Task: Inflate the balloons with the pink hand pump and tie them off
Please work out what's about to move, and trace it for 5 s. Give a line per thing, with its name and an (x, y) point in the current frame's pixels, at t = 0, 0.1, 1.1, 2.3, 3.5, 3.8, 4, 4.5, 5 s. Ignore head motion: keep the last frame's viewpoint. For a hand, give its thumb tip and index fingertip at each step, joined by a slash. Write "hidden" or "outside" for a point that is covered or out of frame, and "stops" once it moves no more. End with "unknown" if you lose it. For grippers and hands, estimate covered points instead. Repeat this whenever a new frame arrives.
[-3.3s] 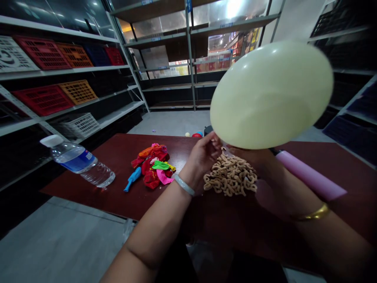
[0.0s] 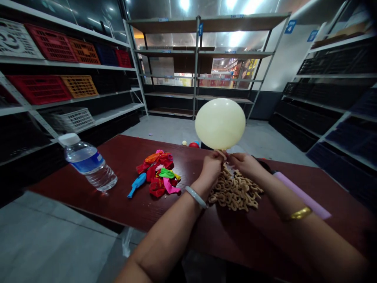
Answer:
pale yellow balloon: (220, 124) (216, 126) (242, 137) (237, 120) (226, 127) (228, 127) (225, 130) (222, 136) (204, 131)
left hand: (228, 155)/(226, 158) (231, 154)/(228, 158) (228, 155)/(230, 159) (236, 158)/(238, 162) (236, 159)/(234, 166) (240, 157)/(235, 166) (236, 157)/(234, 165) (240, 159)/(235, 168) (214, 152)/(215, 154)

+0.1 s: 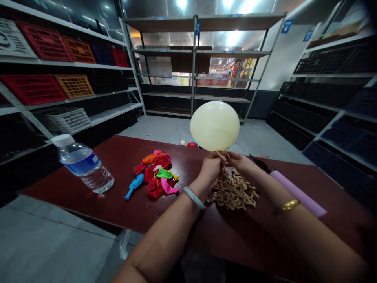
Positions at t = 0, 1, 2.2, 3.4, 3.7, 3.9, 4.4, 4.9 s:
pale yellow balloon: (214, 126) (240, 136) (235, 120) (224, 127) (226, 126) (223, 130) (220, 135) (202, 131)
left hand: (229, 154)/(226, 158) (227, 155)/(228, 158) (234, 158)/(236, 161) (234, 158)/(233, 166) (238, 157)/(233, 165) (235, 157)/(233, 165) (238, 159)/(233, 168) (213, 152)/(214, 154)
right hand: (222, 156)/(220, 163) (227, 161)/(225, 163) (236, 158)/(239, 161) (238, 158)/(238, 160) (245, 154)/(243, 155) (237, 154)/(235, 157) (236, 153)/(237, 157) (212, 142)/(211, 145)

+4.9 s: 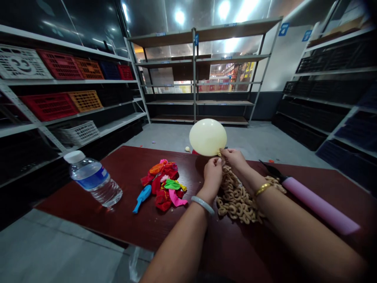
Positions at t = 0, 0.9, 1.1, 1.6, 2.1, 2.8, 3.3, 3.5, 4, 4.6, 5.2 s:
left hand: (220, 159)/(222, 161) (269, 170)/(236, 120) outside/(312, 114) unknown
right hand: (219, 148)/(218, 152) (301, 171)/(366, 112) unknown

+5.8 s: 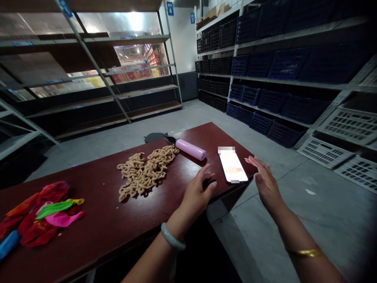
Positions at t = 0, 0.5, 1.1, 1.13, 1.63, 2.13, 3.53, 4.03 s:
yellow Hello Kitty balloon: (77, 202) (77, 202) (77, 202) (77, 202) (77, 202) (77, 202) (79, 207) (68, 198)
left hand: (215, 184)/(209, 165) (215, 184)/(210, 165) (215, 183)/(212, 168) (215, 183)/(213, 168) (191, 197)/(193, 187) (104, 209)/(126, 210) outside/(57, 257) (42, 214)/(71, 203)
right hand: (255, 175)/(249, 158) (249, 180)/(243, 163) (252, 182)/(244, 167) (252, 183)/(244, 167) (233, 201)/(224, 179) (153, 192)/(147, 200) (73, 212)/(80, 201) (54, 191)/(55, 189)

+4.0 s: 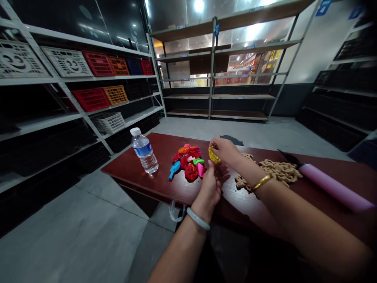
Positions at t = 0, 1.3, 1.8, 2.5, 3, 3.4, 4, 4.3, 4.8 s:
pink hand pump: (328, 183) (290, 147) (260, 159) (266, 158) (265, 159) (263, 159) (260, 159) (260, 160) (264, 160)
yellow Hello Kitty balloon: (214, 157) (225, 139) (220, 142) (225, 141) (227, 144) (223, 143) (222, 142) (222, 143) (191, 134)
left hand: (210, 160)/(222, 163) (224, 138)/(227, 135) (221, 138)/(227, 135) (231, 139)/(232, 140) (237, 142)/(236, 143) (235, 141)/(236, 143) (231, 137)/(233, 139) (231, 138)/(231, 141) (207, 128)/(209, 132)
right hand: (212, 149)/(210, 147) (284, 154)/(292, 145) (256, 163)/(258, 154) (259, 163)/(262, 153) (260, 164)/(263, 154) (257, 163)/(260, 153) (254, 163)/(256, 154) (254, 163)/(255, 155) (256, 165)/(258, 157)

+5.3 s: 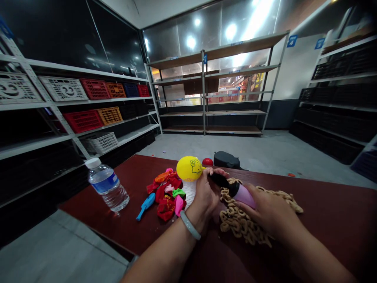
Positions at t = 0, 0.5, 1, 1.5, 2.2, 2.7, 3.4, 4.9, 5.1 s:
yellow Hello Kitty balloon: (189, 168) (184, 173) (165, 165) (183, 171) (181, 167) (186, 165) (162, 161) (178, 165) (186, 166)
left hand: (213, 169)/(212, 175) (206, 164)/(206, 178) (183, 157)/(183, 171) (205, 167)/(208, 181) (207, 167)/(210, 180) (210, 164)/(210, 182) (184, 156)/(188, 171) (206, 164)/(209, 180) (215, 165)/(220, 180)
right hand: (237, 200)/(239, 185) (235, 203)/(237, 189) (244, 204)/(245, 189) (237, 205)/(240, 189) (238, 205)/(241, 192) (243, 199)/(241, 180) (246, 202)/(242, 183) (244, 200)/(244, 188) (244, 199)/(243, 185)

